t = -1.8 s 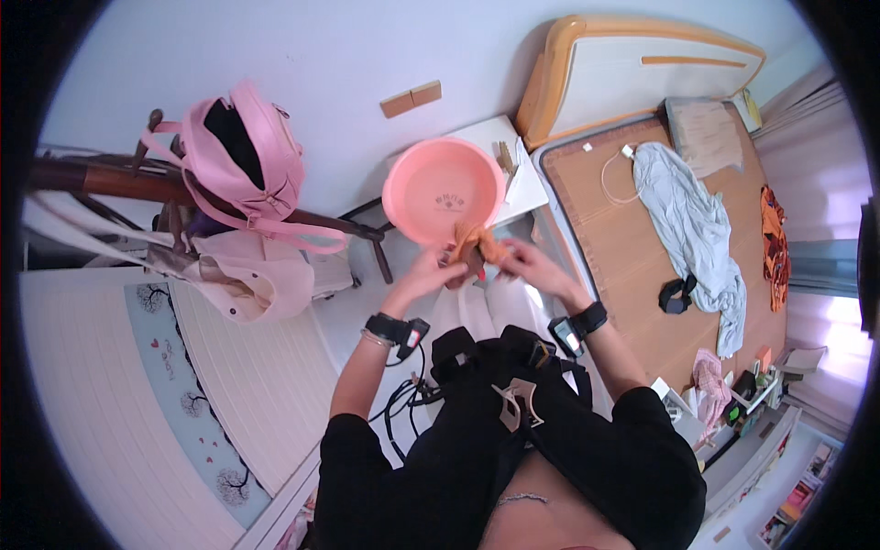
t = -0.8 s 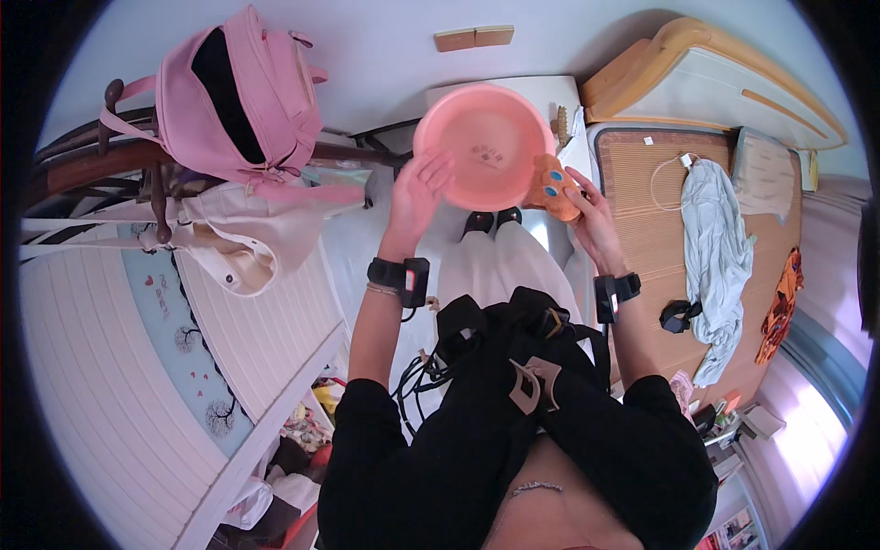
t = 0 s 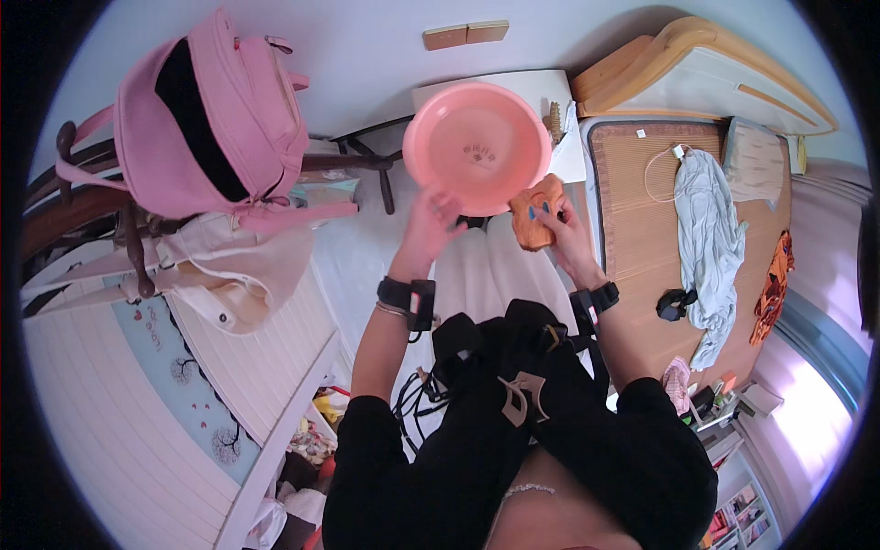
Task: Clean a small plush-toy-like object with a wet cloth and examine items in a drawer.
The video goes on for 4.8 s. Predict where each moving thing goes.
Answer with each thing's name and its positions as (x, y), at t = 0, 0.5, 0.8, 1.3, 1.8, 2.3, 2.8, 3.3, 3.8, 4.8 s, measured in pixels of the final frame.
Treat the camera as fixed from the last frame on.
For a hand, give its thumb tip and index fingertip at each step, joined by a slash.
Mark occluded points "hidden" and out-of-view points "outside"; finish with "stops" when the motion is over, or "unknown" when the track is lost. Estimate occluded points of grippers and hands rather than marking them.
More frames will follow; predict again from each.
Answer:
orange plush-style cloth: (536, 212) (469, 204) (453, 204) (444, 191) (444, 191) hidden hidden hidden hidden hidden
left hand: (432, 183)/(450, 189) (467, 199)/(463, 183) (454, 214)/(448, 197) (436, 201)/(415, 180) (542, 199)/(536, 200) (624, 440)/(618, 435) (600, 512)/(596, 510) (606, 522)/(602, 520) (628, 513)/(624, 512) (671, 497)/(669, 495)
right hand: (537, 213)/(548, 208) (508, 224)/(508, 225) (531, 222)/(521, 216) (597, 257)/(583, 240) (556, 420)/(556, 409) (457, 499)/(461, 496) (464, 532)/(467, 528) (467, 528)/(468, 526) (546, 545)/(548, 542) (616, 512)/(617, 511)

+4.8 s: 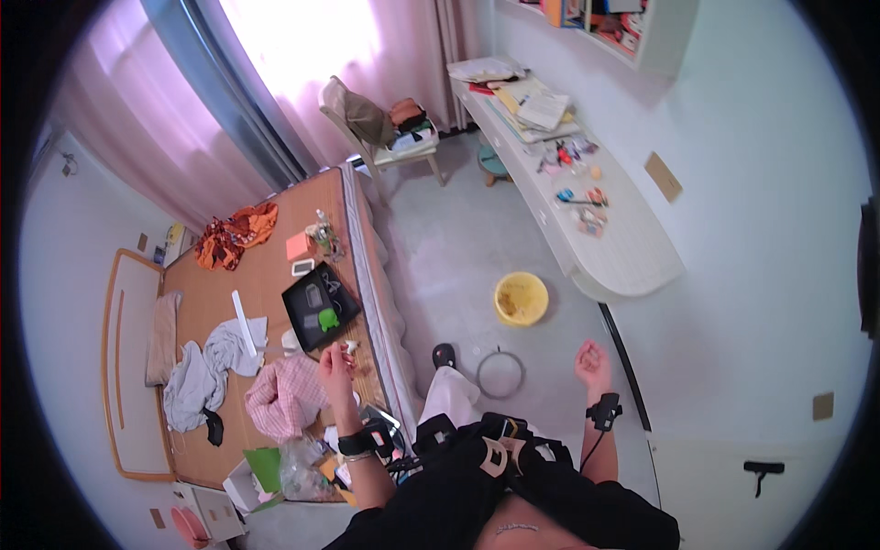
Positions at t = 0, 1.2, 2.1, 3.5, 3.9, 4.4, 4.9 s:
white desk drawer: (517, 180) (517, 180) (517, 180) (461, 180) (459, 183) (458, 150) (458, 150)
left hand: (328, 349)/(338, 352) (380, 117)/(380, 118) (452, 74)/(453, 77) (407, 87)/(407, 89) (416, 89)/(417, 91) (467, 109)/(469, 111) (491, 116)/(489, 118)
right hand: (592, 345)/(588, 342) (548, 167)/(546, 168) (485, 165)/(485, 167) (419, 191)/(414, 198) (415, 194)/(413, 202) (488, 166)/(492, 174) (535, 163)/(549, 178)

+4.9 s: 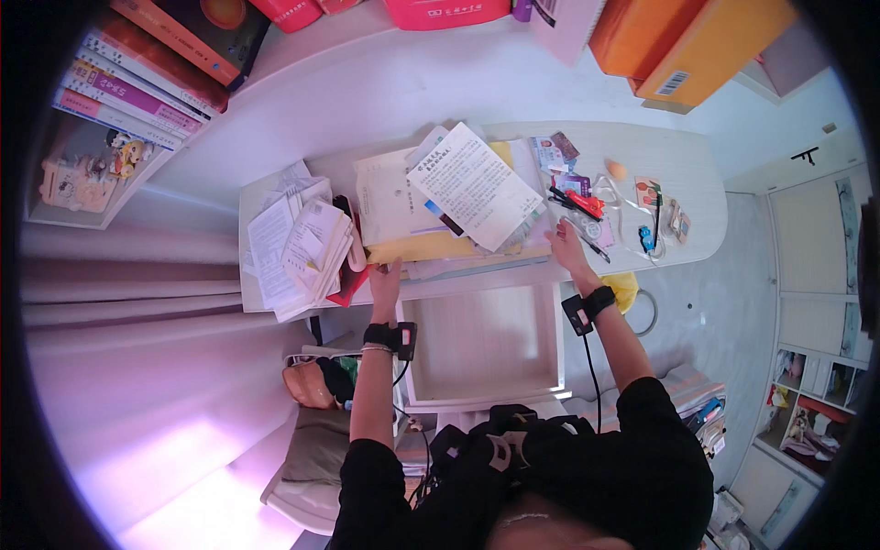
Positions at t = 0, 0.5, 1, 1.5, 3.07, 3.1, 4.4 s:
handwritten white sheet: (474, 186) (474, 186) (479, 198) (485, 208) (587, 195) stops
red mountain postcard: (444, 217) (444, 217) (457, 234) (467, 246) (487, 224) (487, 224) (478, 237)
stack of large envelopes and papers: (447, 206) (445, 210) (447, 224) (450, 236) (448, 239) (449, 238) (452, 229)
left hand: (398, 259)/(387, 258) (406, 250)/(401, 251) (422, 277)/(416, 273) (426, 288)/(423, 286) (423, 301)/(419, 303) (424, 300)/(419, 302) (457, 259)/(437, 249)
right hand: (545, 233)/(560, 220) (535, 222)/(553, 223) (542, 220)/(557, 224) (536, 232)/(559, 224) (610, 211)/(622, 202) (599, 213)/(612, 202) (515, 242)/(521, 233)

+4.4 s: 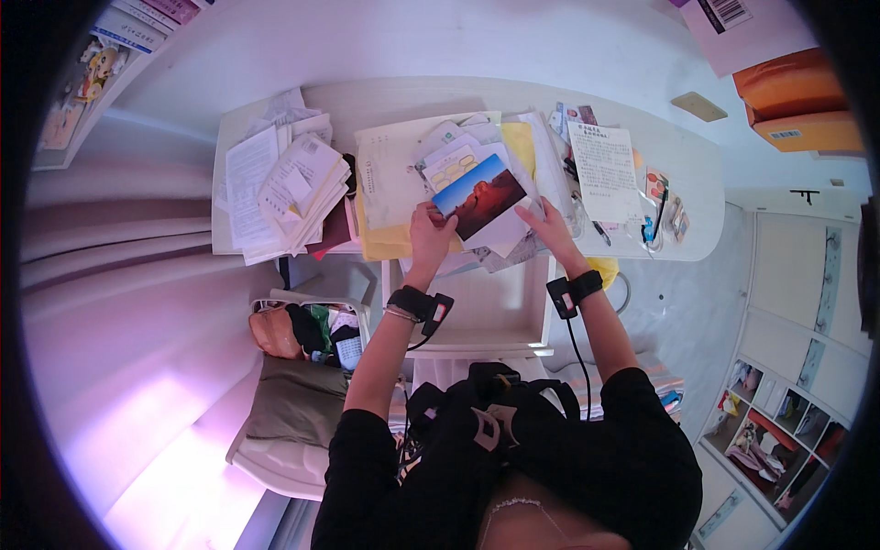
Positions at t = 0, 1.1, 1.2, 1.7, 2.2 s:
red mountain postcard: (478, 197) (502, 196) (497, 192) (425, 186) (443, 184)
left hand: (454, 218)/(433, 204) (475, 223)/(468, 210) (467, 218)/(459, 204) (411, 222)/(403, 215) (420, 220)/(413, 216)
right hand: (521, 210)/(526, 201) (527, 215)/(523, 203) (528, 214)/(525, 202) (535, 217)/(535, 201) (529, 215)/(548, 188)

